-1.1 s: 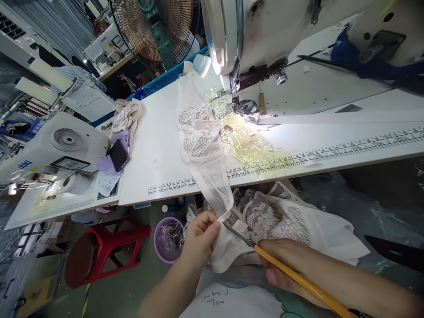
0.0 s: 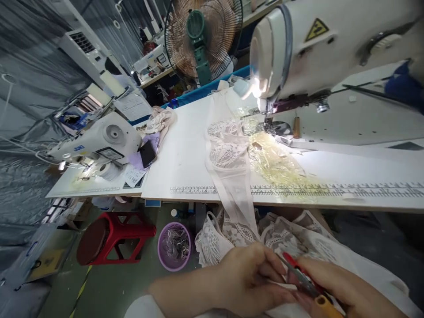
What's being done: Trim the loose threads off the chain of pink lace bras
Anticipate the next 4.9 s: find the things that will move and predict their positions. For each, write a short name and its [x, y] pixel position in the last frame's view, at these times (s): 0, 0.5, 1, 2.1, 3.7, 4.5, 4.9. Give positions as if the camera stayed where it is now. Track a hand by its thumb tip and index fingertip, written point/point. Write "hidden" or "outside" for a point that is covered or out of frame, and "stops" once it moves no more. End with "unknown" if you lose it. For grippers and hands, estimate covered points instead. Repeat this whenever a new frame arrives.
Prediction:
scissors with red and orange handles: hidden hidden hidden [339, 295] outside [417, 296] [382, 265]
pink lace bra: [291, 296] [285, 271] [288, 266] [264, 266] [303, 282] [312, 291] [314, 293]
left hand: [296, 300]/[288, 280] [244, 254]/[245, 254] [273, 268]/[265, 269] [239, 259]/[240, 267] [300, 254]/[303, 223] [324, 262]/[302, 274] [314, 259]/[298, 276]

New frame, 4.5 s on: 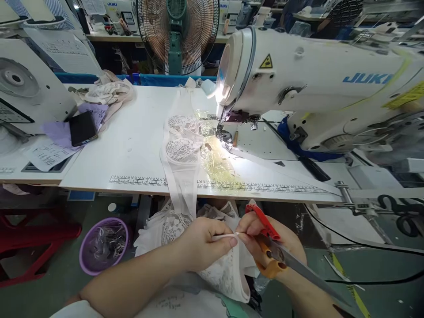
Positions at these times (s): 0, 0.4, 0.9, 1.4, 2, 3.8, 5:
scissors with red and orange handles: [275, 250] [263, 234] [262, 243] [261, 260] [259, 260] [289, 269] [291, 155]
pink lace bra: [227, 262] [227, 263] [226, 264] [223, 264] [223, 264] [200, 249] [191, 170]
left hand: [237, 239]/[222, 251] [231, 238]/[219, 253] [236, 237]/[215, 244] [233, 232]/[214, 238] [229, 230]/[211, 236] [149, 220]/[144, 220] [165, 128]/[160, 136]
right hand: [240, 235]/[250, 238] [238, 232]/[243, 233] [262, 262]/[248, 249] [260, 281]/[261, 266] [255, 281]/[259, 264] [267, 259]/[271, 262] [236, 151]/[233, 148]

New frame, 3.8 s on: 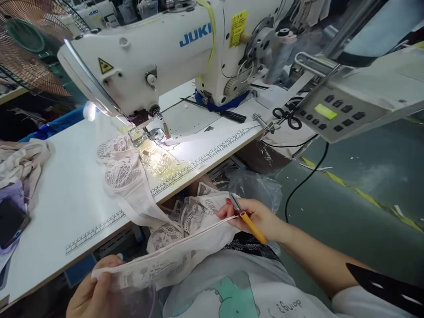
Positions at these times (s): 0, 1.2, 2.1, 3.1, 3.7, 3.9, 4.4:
scissors with red and orange handles: [244, 217] [210, 125] stops
pink lace bra: [172, 259] [128, 197] [78, 260] [134, 200] [117, 209] [122, 207] [112, 174]
left hand: [114, 271]/[113, 273] [75, 179]/[81, 186] outside/[5, 274] [68, 187]/[72, 190] [41, 206]/[38, 210] [38, 207]/[43, 210] [51, 234]/[64, 231]
right hand: [228, 221]/[234, 221] [158, 153]/[157, 151] [123, 229]/[127, 233] [184, 162]/[186, 165] [184, 165]/[190, 163] [185, 164]/[191, 164] [185, 155]/[184, 155]

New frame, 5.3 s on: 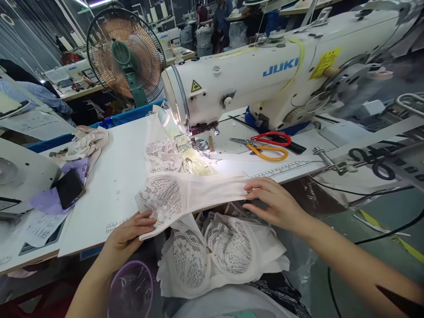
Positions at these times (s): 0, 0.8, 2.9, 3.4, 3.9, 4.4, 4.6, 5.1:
pink lace bra: [185, 197] [186, 195] [179, 185] [175, 182] [176, 181] [176, 183] [177, 183] [180, 186]
left hand: [144, 235]/[155, 232] [183, 226]/[185, 215] [171, 208]/[175, 207] [166, 209]/[174, 203] [165, 208]/[175, 202] [166, 209]/[176, 203] [165, 210]/[175, 204] [165, 217]/[174, 206]
right hand: [247, 201]/[249, 201] [250, 200]/[240, 199] [231, 183]/[225, 186] [227, 177]/[228, 182] [233, 179]/[233, 182] [230, 179]/[231, 180] [231, 175]/[231, 179] unknown

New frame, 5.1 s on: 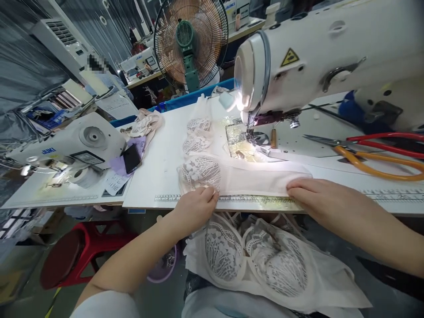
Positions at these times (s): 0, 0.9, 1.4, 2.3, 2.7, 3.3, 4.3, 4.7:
pink lace bra: [227, 176] [227, 174] [224, 174] [223, 169] [224, 168] [226, 168] [224, 170] [228, 178]
left hand: [207, 202]/[217, 194] [206, 202]/[216, 194] [207, 202]/[216, 192] [197, 196]/[213, 189] [196, 197]/[212, 189] [197, 195]/[213, 189] [214, 188]/[215, 192] [204, 167]/[207, 168]

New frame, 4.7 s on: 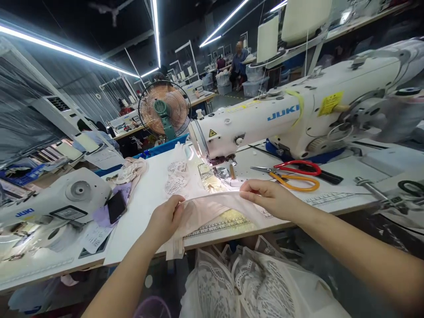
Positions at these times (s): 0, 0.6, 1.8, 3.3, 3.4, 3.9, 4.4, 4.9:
pink lace bra: [199, 212] [168, 237] [174, 242] [177, 207] [176, 208] [173, 216] [175, 217] [166, 218]
left hand: [181, 205]/[184, 206] [157, 200]/[154, 209] [172, 206]/[163, 215] [186, 186]/[181, 191] [185, 186]/[180, 191] [174, 191]/[169, 196] [183, 193]/[177, 198] [175, 187]/[175, 190]
right hand: [240, 192]/[249, 201] [248, 178]/[261, 189] [234, 195]/[243, 206] [221, 177]/[227, 183] [221, 177]/[229, 183] [232, 172]/[240, 179] [223, 177]/[234, 187] [230, 175]/[227, 181]

